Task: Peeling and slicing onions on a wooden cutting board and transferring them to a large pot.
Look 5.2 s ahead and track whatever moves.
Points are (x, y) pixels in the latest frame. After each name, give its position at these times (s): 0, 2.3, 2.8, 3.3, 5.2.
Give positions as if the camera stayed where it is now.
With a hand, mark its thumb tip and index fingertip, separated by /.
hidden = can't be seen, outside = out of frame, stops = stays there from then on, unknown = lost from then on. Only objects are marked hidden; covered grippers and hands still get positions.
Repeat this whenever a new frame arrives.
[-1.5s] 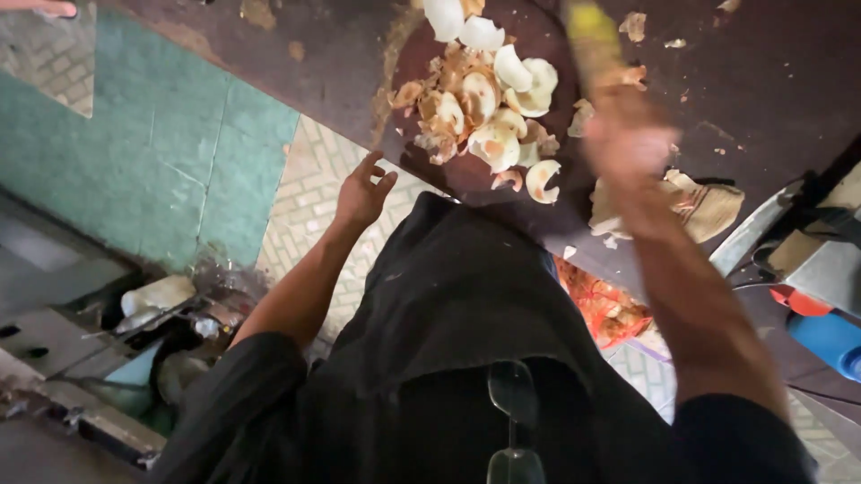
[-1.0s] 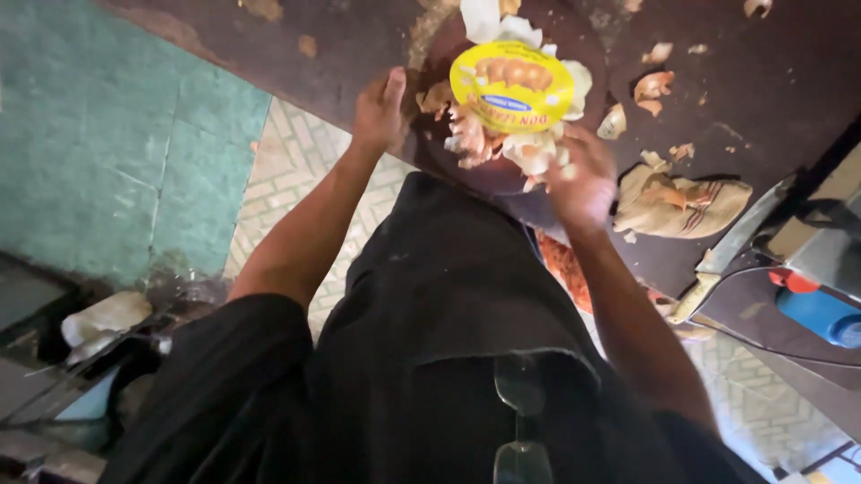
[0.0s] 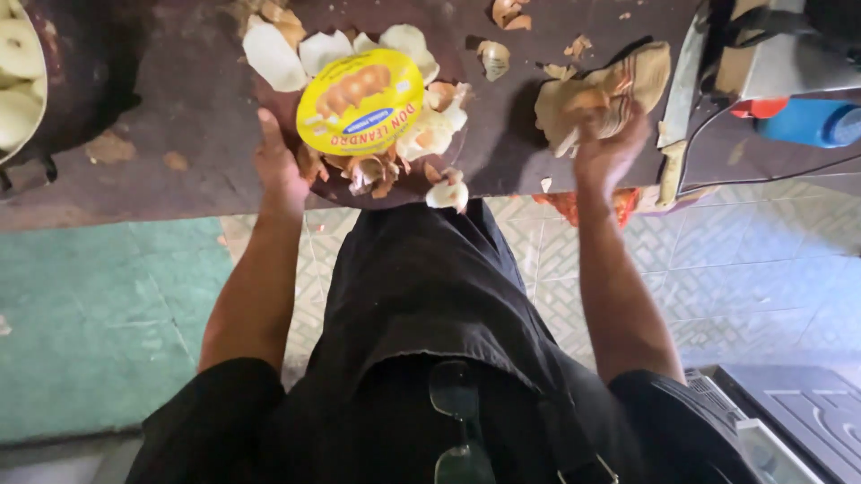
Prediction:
round wooden cutting board: (361, 118) (417, 245) (432, 234) (429, 231) (408, 241)
yellow oval label: (361, 102) (411, 251) (426, 239) (422, 238) (410, 245)
beige striped cloth: (601, 97) (510, 60) (444, 174) (558, 192) (338, 93)
pile of onion peels: (377, 128) (427, 251) (443, 243) (434, 243) (408, 245)
left hand: (266, 120)/(302, 141) (355, 244)/(363, 257) (367, 226)/(379, 239) (363, 228)/(374, 237) (348, 232)/(360, 241)
right hand: (579, 106)/(623, 97) (442, 72)/(447, 53) (437, 177)/(420, 169) (569, 186)/(570, 154) (299, 125)/(295, 118)

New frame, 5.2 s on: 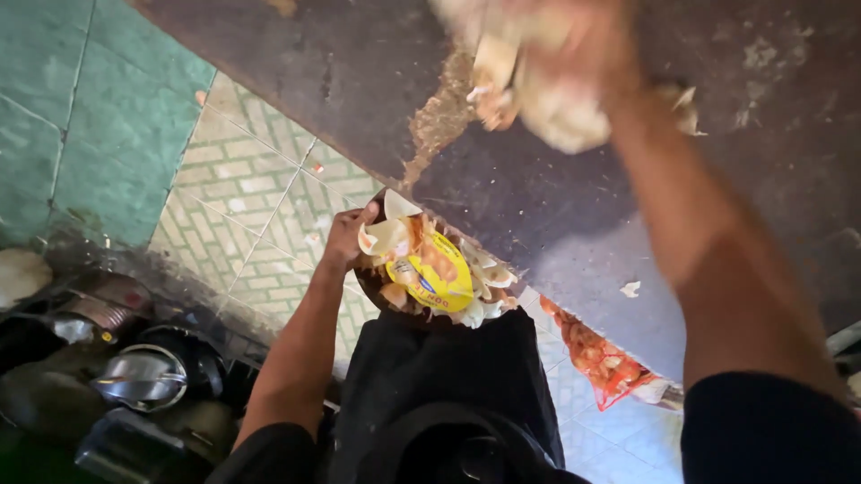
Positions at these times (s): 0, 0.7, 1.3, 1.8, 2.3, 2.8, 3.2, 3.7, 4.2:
round wooden cutting board: (430, 262) (435, 263) (448, 283) (353, 292) (6, 222) outside outside hidden hidden
yellow oval label: (435, 270) (429, 276) (444, 297) (337, 307) (1, 238) outside outside hidden hidden
beige striped cloth: (558, 74) (782, 290) (505, 276) (587, 290) (386, 214) outside outside outside hidden
pile of onion peels: (428, 266) (431, 270) (431, 286) (343, 292) (0, 225) outside outside hidden hidden
left hand: (378, 206)/(380, 222) (370, 218)/(375, 232) (371, 255)/(382, 263) (241, 291)/(274, 282) outside outside outside unknown
right hand: (535, 80)/(504, 59) (781, 292)/(820, 281) (531, 295)/(545, 256) (650, 297)/(679, 261) (389, 197)/(404, 173) outside outside outside unknown

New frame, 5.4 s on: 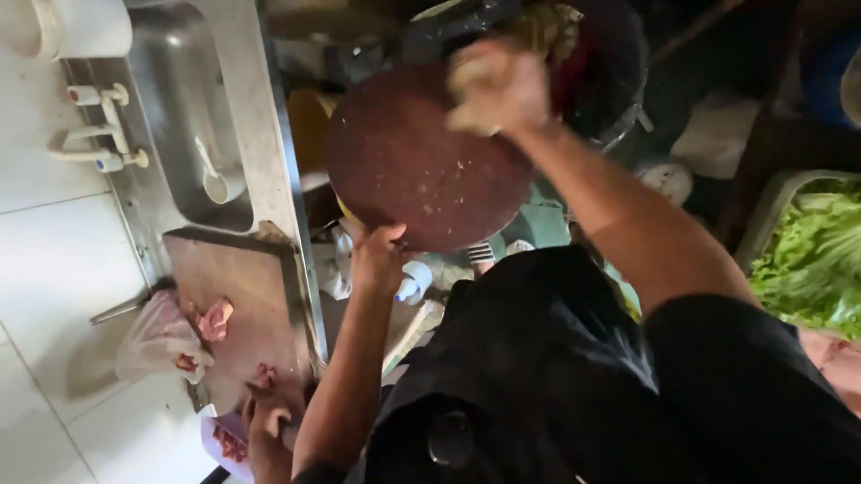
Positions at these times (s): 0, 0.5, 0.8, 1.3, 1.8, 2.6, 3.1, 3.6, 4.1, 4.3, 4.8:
round wooden cutting board: (429, 157) (455, 157) (415, 107) (394, 116) (693, 335) outside outside outside outside stops
beige striped cloth: (474, 91) (500, 73) (486, 112) (588, 291) outside outside outside outside hidden hidden hidden
left hand: (408, 238)/(403, 221) (409, 225)/(403, 234) (378, 207)/(375, 195) (340, 223)/(321, 190) (559, 414)/(573, 374) outside outside outside outside outside outside
right hand: (469, 104)/(454, 93) (406, 124)/(393, 107) (458, 147)/(443, 136) (570, 254)/(573, 238) outside outside outside outside unknown

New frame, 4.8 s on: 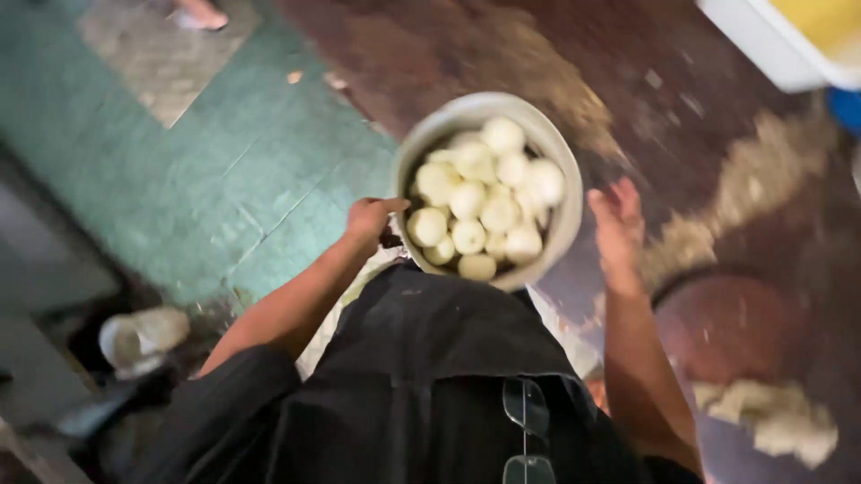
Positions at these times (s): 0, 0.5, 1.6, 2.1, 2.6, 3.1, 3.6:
large metal pot of peeled onions: (487, 191) (367, 168) outside outside outside outside outside
left hand: (408, 201)/(393, 206) (314, 128)/(308, 136) outside outside outside outside outside
right hand: (590, 188)/(617, 180) (468, 158)/(480, 164) outside outside outside outside outside

